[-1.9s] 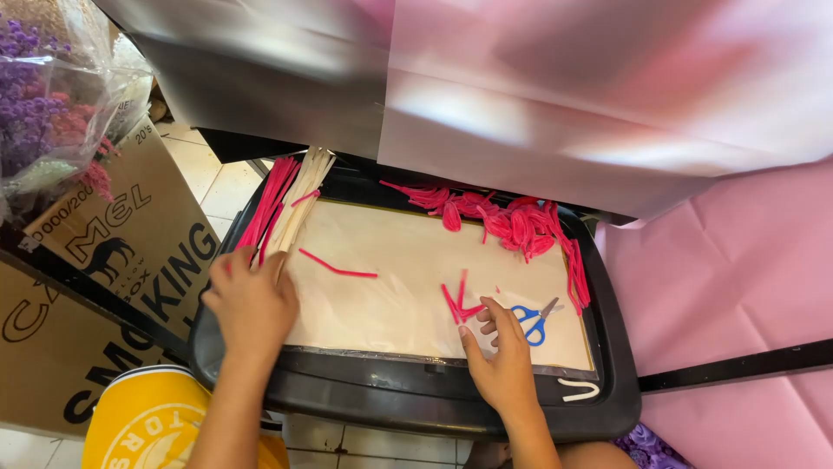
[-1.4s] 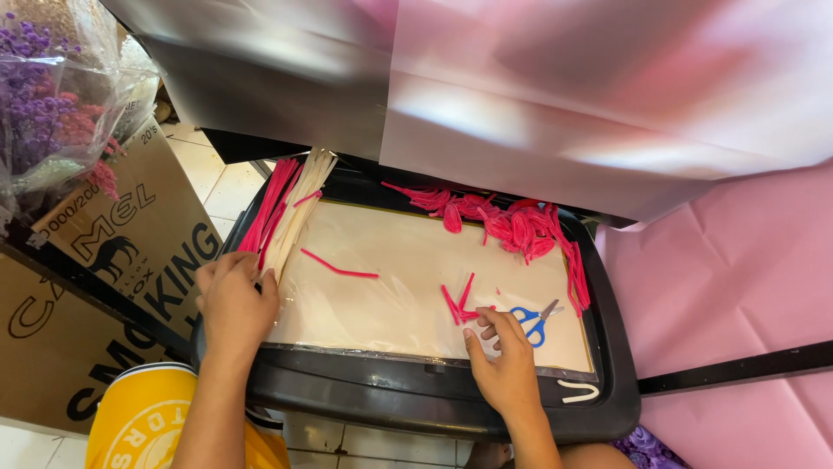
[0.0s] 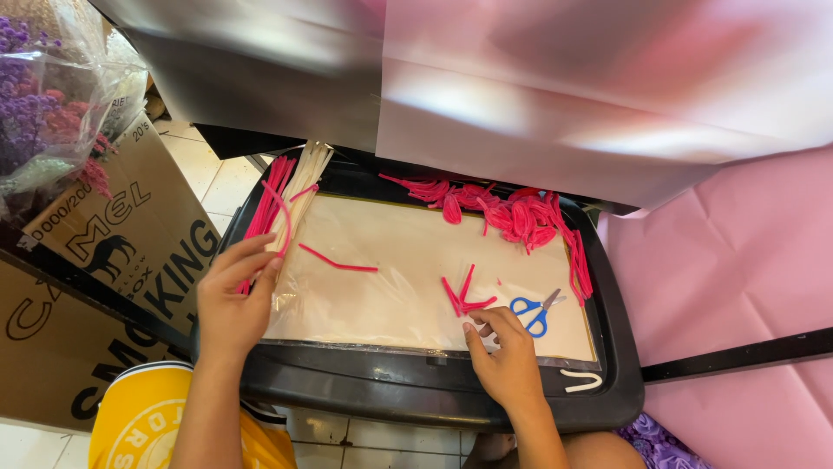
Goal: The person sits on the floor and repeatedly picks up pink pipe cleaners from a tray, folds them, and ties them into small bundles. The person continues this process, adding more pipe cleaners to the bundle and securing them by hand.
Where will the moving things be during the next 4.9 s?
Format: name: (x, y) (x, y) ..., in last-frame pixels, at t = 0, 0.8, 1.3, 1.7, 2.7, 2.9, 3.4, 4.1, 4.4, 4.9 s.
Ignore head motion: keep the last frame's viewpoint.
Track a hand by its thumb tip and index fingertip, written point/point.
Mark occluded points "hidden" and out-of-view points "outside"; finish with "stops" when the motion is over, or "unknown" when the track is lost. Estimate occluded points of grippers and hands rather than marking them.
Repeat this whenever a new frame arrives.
long pink pipe cleaner: (285, 224) (443, 320) (419, 341) (415, 342) (413, 342) (412, 340) (410, 334) stops
left hand: (279, 261)/(281, 253) (386, 339)/(394, 348) (389, 315)/(399, 320) (390, 317)/(400, 321) (397, 318)/(407, 324) stops
right hand: (468, 328)/(468, 320) (433, 344)/(437, 305) (409, 363)/(411, 345) (404, 367)/(409, 357) (403, 370)/(408, 360) (402, 369)/(409, 361) (405, 366)/(410, 357) stops

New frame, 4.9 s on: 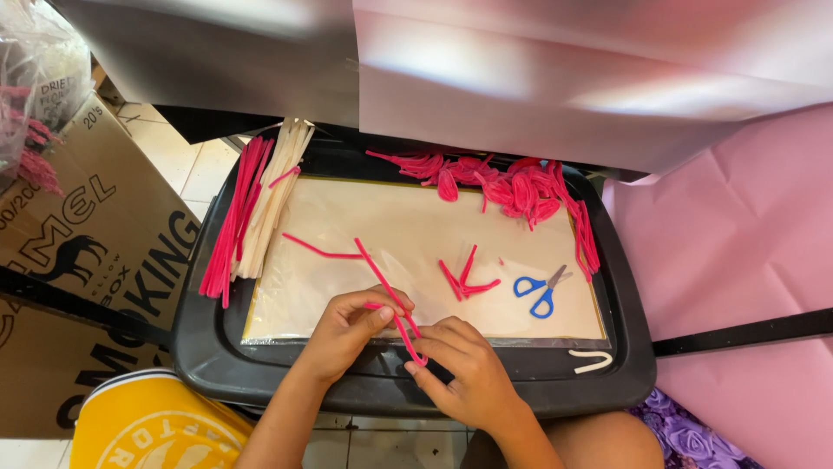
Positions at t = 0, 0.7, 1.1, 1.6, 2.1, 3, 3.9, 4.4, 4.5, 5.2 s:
long pink pipe cleaner: (407, 324) (408, 325) (407, 326) (406, 327) (407, 325) (398, 319) (393, 323) (388, 323) stops
left hand: (393, 310)/(403, 315) (394, 309)/(404, 317) (394, 310)/(403, 318) (393, 310)/(404, 315) (392, 305)/(403, 309) (378, 289)/(391, 296) (382, 292)/(376, 297) (377, 293)/(368, 286) stops
right hand: (407, 362)/(413, 352) (407, 361)/(412, 350) (407, 362)/(412, 350) (408, 364)/(412, 349) (408, 363)/(411, 348) (402, 363)/(418, 369) (401, 365)/(411, 369) (402, 364)/(407, 367) (402, 364)/(406, 365) (401, 362)/(406, 360)

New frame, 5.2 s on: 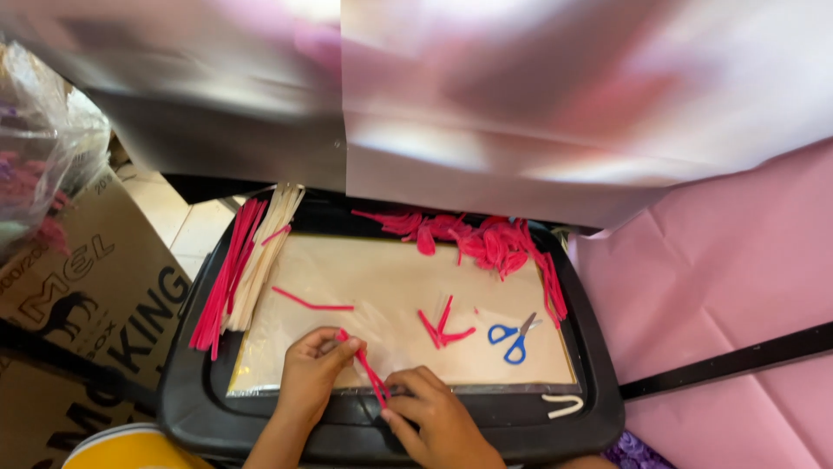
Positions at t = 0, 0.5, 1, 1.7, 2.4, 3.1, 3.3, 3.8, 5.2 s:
long pink pipe cleaner: (368, 370) (372, 377) (392, 418) (397, 428) (406, 427) (396, 428) (395, 428) (395, 426) (383, 422)
left hand: (358, 340)/(348, 339) (358, 345)/(347, 342) (405, 377)/(394, 376) (413, 386)/(404, 385) (411, 386)/(405, 386) (411, 385)/(405, 385) (413, 385)/(406, 387) (413, 385)/(404, 386) (414, 377)/(396, 406)
right hand: (381, 411)/(385, 409) (385, 412)/(389, 415) (411, 378)/(408, 379) (407, 375)/(399, 378) (413, 372)/(413, 357) (408, 372)/(403, 378) (409, 370)/(404, 380) (410, 371)/(405, 379) (413, 367)/(408, 373)

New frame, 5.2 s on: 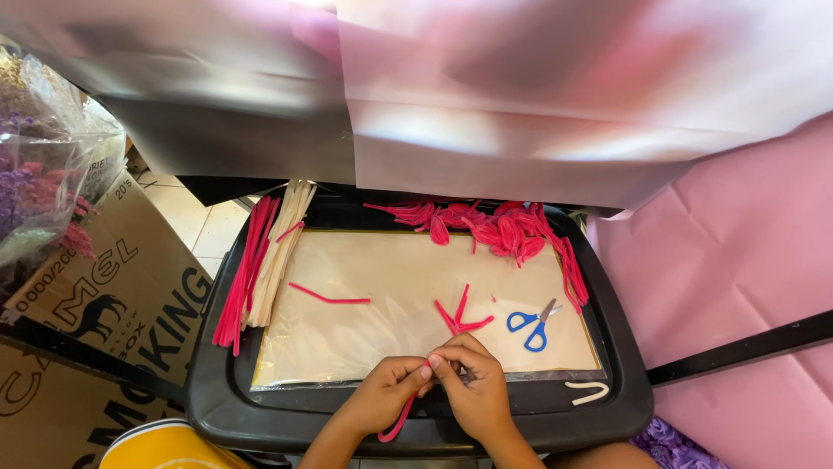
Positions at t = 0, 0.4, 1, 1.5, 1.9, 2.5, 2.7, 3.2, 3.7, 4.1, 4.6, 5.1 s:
long pink pipe cleaner: (404, 410) (401, 405) (446, 362) (452, 350) (474, 352) (466, 349) (471, 347) (464, 349) (472, 350) (456, 362) (441, 358) (434, 357)
left hand: (433, 366)/(416, 395) (427, 361)/(431, 385) (440, 382)/(438, 402) (433, 368)/(424, 391) (431, 385)/(434, 390) (442, 380)/(427, 391) (443, 375)/(430, 388) (437, 382)/(424, 394) (442, 378)/(431, 388) (448, 384)/(446, 378) (435, 368)/(442, 388) (434, 356)/(435, 389)
right hand: (431, 356)/(427, 362) (426, 359)/(417, 351) (460, 340)/(453, 336) (476, 333)/(470, 328) (509, 328)/(505, 320) (498, 326)/(494, 324) (504, 321)/(501, 318) (499, 324)/(495, 322) (506, 322)/(501, 322) (477, 330)/(473, 338) (445, 340)/(439, 343) (436, 347)/(431, 347)

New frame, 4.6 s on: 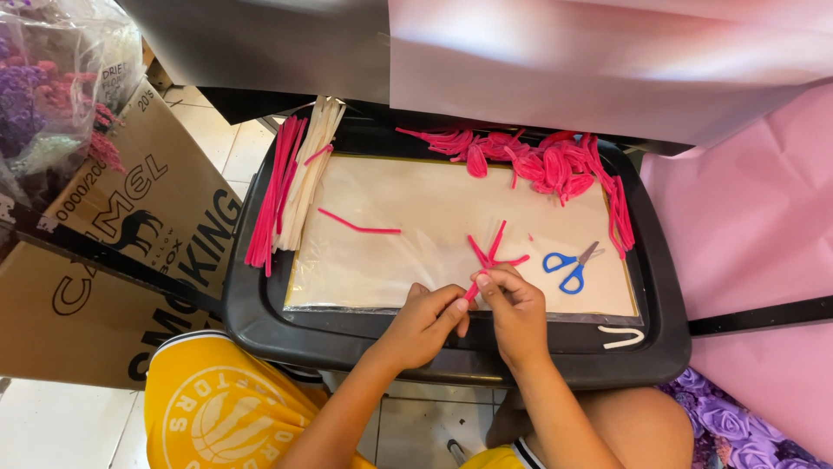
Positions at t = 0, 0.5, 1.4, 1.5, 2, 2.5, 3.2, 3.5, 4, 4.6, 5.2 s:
long pink pipe cleaner: (472, 292) (466, 290) (546, 275) (529, 287) (506, 291) (496, 281) (496, 288) (455, 327) (434, 278) (433, 284) (427, 281)
left hand: (466, 302)/(472, 321) (467, 289)/(465, 322) (457, 288)/(457, 318) (461, 290)/(462, 314) (479, 318)/(468, 319) (466, 308)/(454, 316) (469, 302)/(457, 316) (472, 306)/(470, 328) (436, 269)/(448, 287) (428, 269)/(444, 282) (417, 263)/(433, 270)
right hand: (478, 274)/(471, 277) (469, 281)/(463, 280) (601, 253)/(595, 248) (582, 259)/(577, 256) (544, 259)/(537, 255) (535, 258)/(530, 253) (523, 259)/(520, 254) (469, 277)/(465, 278) (429, 316)/(438, 333) (443, 315)/(473, 356) (477, 285)/(472, 287)

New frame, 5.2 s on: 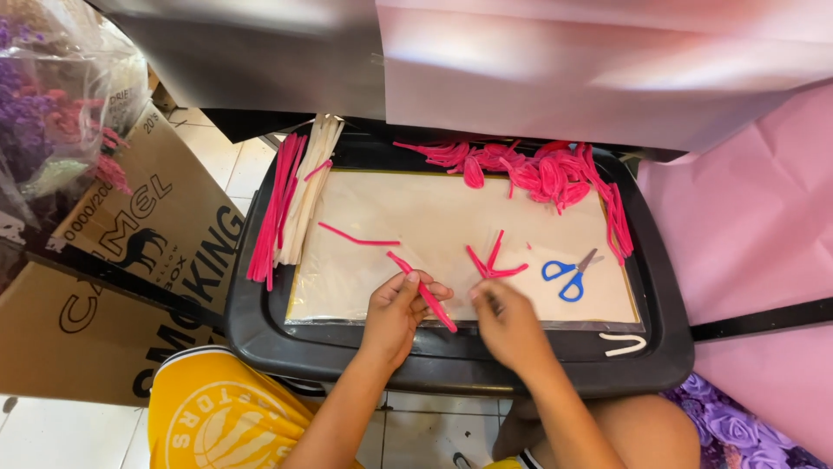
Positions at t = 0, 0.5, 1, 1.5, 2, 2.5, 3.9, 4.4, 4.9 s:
short pink pipe cleaner piece: (475, 261) (472, 263) (447, 272) (444, 279) (443, 275) (440, 275) (441, 289) (440, 294) (430, 292)
bent pink pipe cleaner piece: (497, 271) (497, 271) (497, 271) (492, 275) (484, 272) (509, 283) (441, 264) (453, 276) (434, 276)
left hand: (414, 274)/(430, 280) (431, 277)/(442, 276) (445, 289)/(444, 280) (441, 290)/(444, 284) (441, 291)/(443, 284) (439, 286)/(442, 285) (435, 280)/(446, 281) (425, 277)/(437, 278) (415, 273)/(425, 269)
right hand: (474, 295)/(469, 297) (463, 299)/(461, 288) (454, 300)/(450, 312) (494, 288)/(490, 267) (504, 284)/(490, 265) (512, 276)/(512, 270) (469, 297)/(455, 287) (459, 310)/(453, 305) (441, 312)/(446, 308)

